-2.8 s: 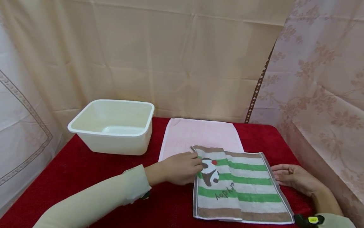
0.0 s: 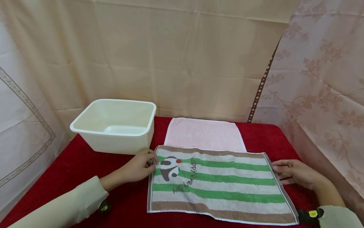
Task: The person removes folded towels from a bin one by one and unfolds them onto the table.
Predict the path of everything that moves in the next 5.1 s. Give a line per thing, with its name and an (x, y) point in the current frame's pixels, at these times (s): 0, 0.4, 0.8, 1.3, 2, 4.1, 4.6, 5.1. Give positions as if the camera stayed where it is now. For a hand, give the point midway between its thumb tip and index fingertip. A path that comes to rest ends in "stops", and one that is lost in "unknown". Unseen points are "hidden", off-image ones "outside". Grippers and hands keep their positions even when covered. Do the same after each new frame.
left hand: (157, 165) (166, 154) (168, 143) (168, 144) (168, 149) (155, 206) stops
right hand: (271, 167) (266, 161) (264, 157) (269, 155) (268, 158) unknown

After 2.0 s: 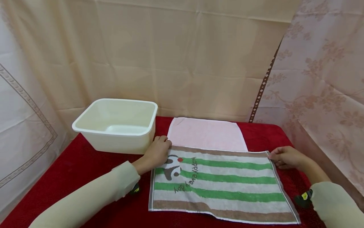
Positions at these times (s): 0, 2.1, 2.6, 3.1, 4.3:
left hand: (169, 149) (157, 205) (159, 206) (159, 204) (149, 211)

